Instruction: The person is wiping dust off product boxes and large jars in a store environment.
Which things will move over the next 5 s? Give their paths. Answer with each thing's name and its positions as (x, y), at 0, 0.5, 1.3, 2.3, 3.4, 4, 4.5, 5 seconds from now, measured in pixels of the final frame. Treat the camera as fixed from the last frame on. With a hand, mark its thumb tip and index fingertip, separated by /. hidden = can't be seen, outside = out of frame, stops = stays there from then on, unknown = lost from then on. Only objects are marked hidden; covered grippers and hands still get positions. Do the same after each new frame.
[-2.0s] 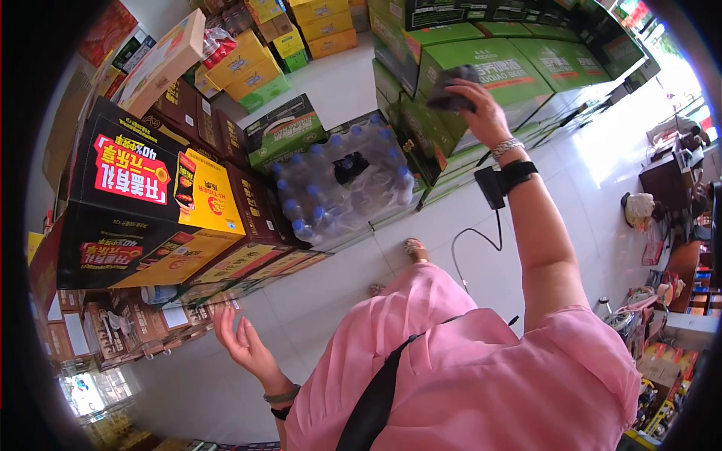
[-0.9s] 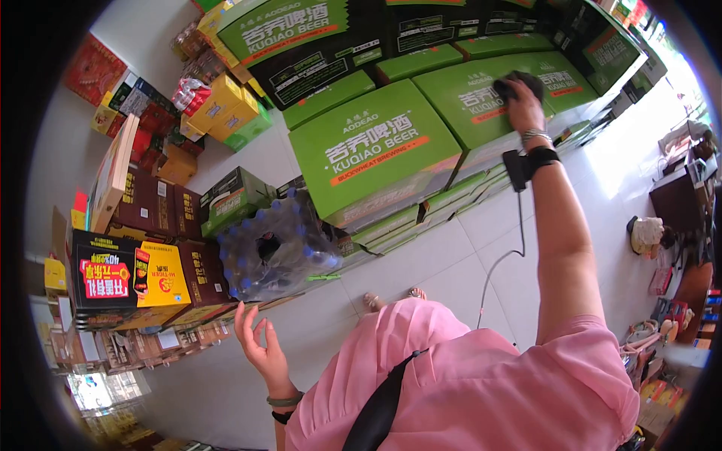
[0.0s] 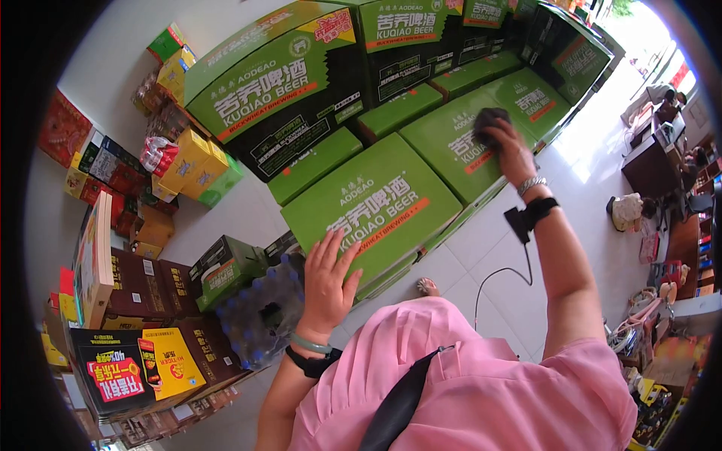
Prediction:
dark gray cleaning cloth: (490, 126) (432, 84) (300, 180) (548, 104) (539, 78) (452, 76) (506, 54) (491, 61)
left hand: (358, 270)/(357, 241) (356, 269)/(357, 241) (356, 271)/(354, 247) (390, 217)/(383, 195) (383, 210)/(368, 194) stops
right hand: (502, 148)/(487, 130) (424, 101)/(421, 81) (308, 220)/(289, 211) (553, 122)/(542, 106) (541, 92)/(531, 76) (460, 101)/(443, 87) (512, 73)/(499, 57) (487, 73)/(481, 67)

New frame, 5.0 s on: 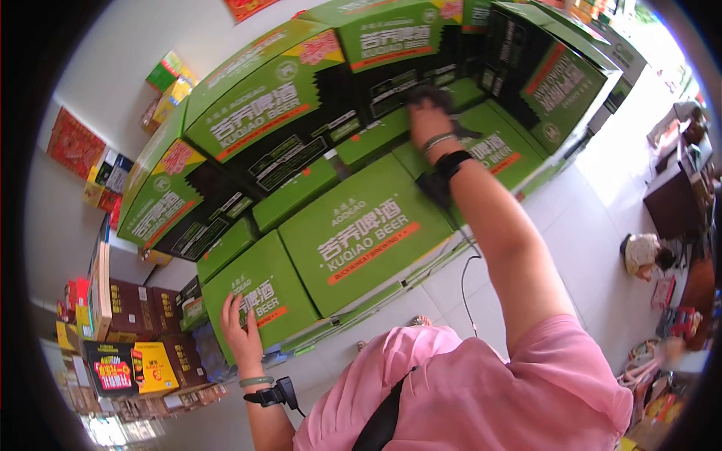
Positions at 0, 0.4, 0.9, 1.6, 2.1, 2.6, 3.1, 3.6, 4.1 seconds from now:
dark gray cleaning cloth: (429, 101) (452, 109) (442, 208) (390, 281) (549, 174) (586, 145) (621, 119) (571, 25) (617, 86)
left hand: (250, 312)/(240, 297) (250, 313)/(241, 299) (250, 314)/(241, 300) (276, 314)/(262, 297) (445, 211)/(433, 189) (441, 210)/(429, 192) (441, 210)/(428, 188) (535, 150)/(509, 130) (569, 133)/(547, 122)
right hand: (421, 121)/(415, 111) (474, 128)/(453, 111) (452, 237)/(433, 216) (403, 311)/(389, 306) (559, 195)/(553, 192) (587, 155)/(590, 138) (630, 135)/(622, 114) (584, 34)/(569, 23) (622, 96)/(618, 84)

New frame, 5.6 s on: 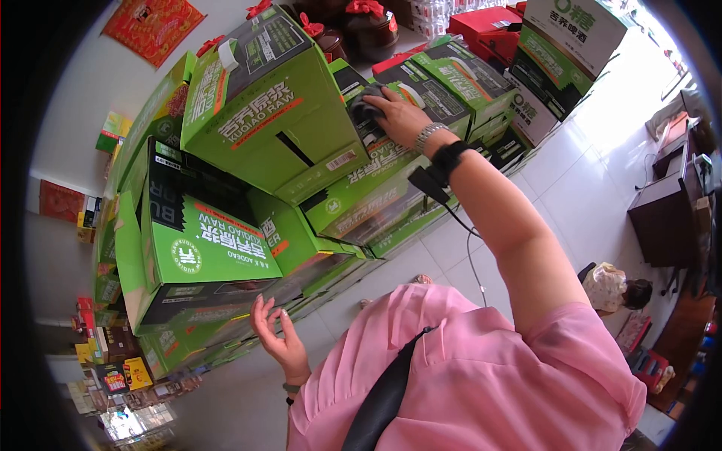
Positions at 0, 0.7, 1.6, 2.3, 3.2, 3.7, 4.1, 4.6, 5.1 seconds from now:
dark gray cleaning cloth: (365, 108) (436, 232) (470, 157) (526, 134) (465, 91) (476, 52) (432, 63) (464, 97) (512, 146)
left hand: (282, 314)/(261, 299) (289, 298)/(280, 283) (425, 161)/(423, 134) (438, 144)/(425, 120) (438, 145)/(426, 120) (435, 145)/(426, 119) (437, 143)/(424, 120) (436, 146)/(426, 120) (437, 147)/(430, 120)
right hand: (378, 118)/(367, 98) (446, 225)/(435, 207) (463, 174)/(457, 157) (527, 139)/(524, 129) (480, 109)/(464, 97) (485, 58)/(476, 48) (430, 79)/(420, 73) (475, 120)/(459, 111) (523, 138)/(512, 129)

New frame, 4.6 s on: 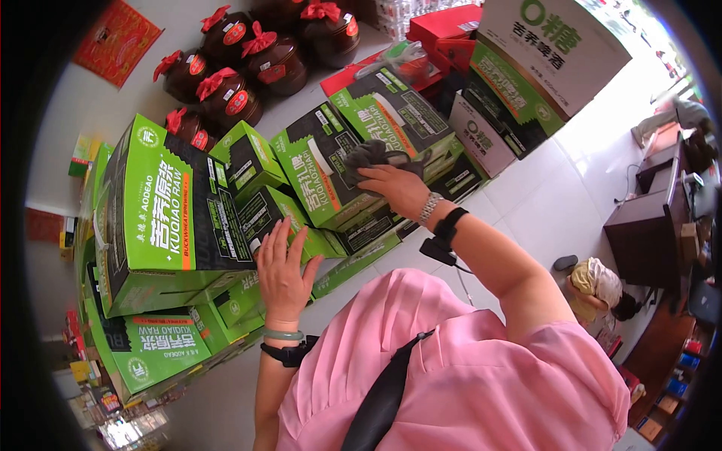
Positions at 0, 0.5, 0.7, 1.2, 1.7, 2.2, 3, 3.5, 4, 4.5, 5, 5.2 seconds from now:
dark gray cleaning cloth: (372, 165) (432, 220) (475, 201) (634, 30) (603, 8) (606, 91) (559, 133) (462, 163) (465, 173) (428, 213) (447, 204) (445, 227)
left hand: (316, 256)/(303, 228) (313, 261)/(302, 234) (315, 263)/(303, 236) (322, 252)/(304, 223) (313, 242)/(302, 219) (310, 242)/(302, 220) (313, 240)/(303, 221) (310, 241)/(302, 220) (308, 235)/(300, 219) stops
right hand: (386, 192)/(364, 185) (447, 210)/(435, 198) (493, 202)/(484, 181) (647, 51)/(638, 25) (604, 7)/outside (598, 97)/(612, 85) (561, 130)/(569, 120) (475, 172)/(470, 162) (469, 182)/(468, 169) (440, 214)/(426, 210) (453, 216)/(444, 212) (455, 225)/(444, 221)

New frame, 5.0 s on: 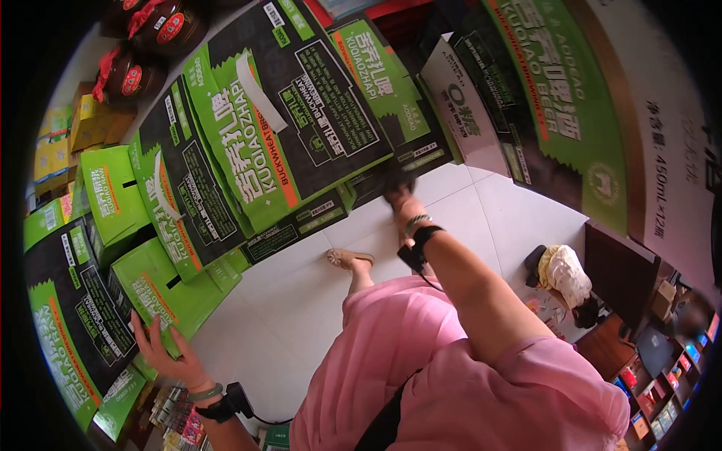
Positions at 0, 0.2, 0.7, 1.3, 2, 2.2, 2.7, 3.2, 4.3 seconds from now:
dark gray cleaning cloth: (396, 184) (381, 228) (457, 228) (676, 271) (665, 187) (697, 160) (660, 76) hidden (656, 63)
left hand: (165, 330)/(153, 316) (165, 331)/(153, 317) (167, 335)/(153, 325) (267, 383)/(233, 380) (637, 251)/(640, 217) (563, 238)/(552, 211) (604, 201)/(603, 184) (651, 169)/(645, 155) (647, 85)/(647, 74)
right hand: (400, 204)/(390, 193) (394, 230)/(382, 217) (475, 242)/(462, 213) (659, 290)/(673, 292) (671, 197)/(670, 180) (698, 174)/(700, 157) (661, 103)/(661, 81) unknown

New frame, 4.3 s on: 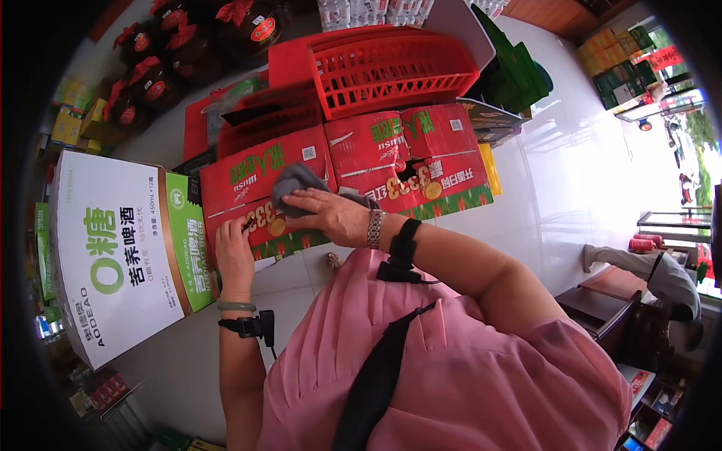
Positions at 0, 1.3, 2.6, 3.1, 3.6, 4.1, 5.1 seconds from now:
dark gray cleaning cloth: (298, 189) (242, 161) (449, 183) (489, 235) (493, 214) (492, 160) (514, 176)
thin black pen: (246, 225) (240, 279) (250, 221) stops
left hand: (245, 231)/(242, 221) (236, 283)/(231, 272) (296, 246)/(292, 226) (316, 313)/(310, 298) (438, 206)/(437, 182) (440, 167)/(430, 145) (447, 165)/(436, 144)
right hand: (324, 223)/(290, 222) (272, 179)/(237, 177) (456, 214)/(437, 200) (498, 239)/(491, 223) (502, 213)/(498, 201) (488, 174)/(489, 154) (523, 177)/(518, 172)

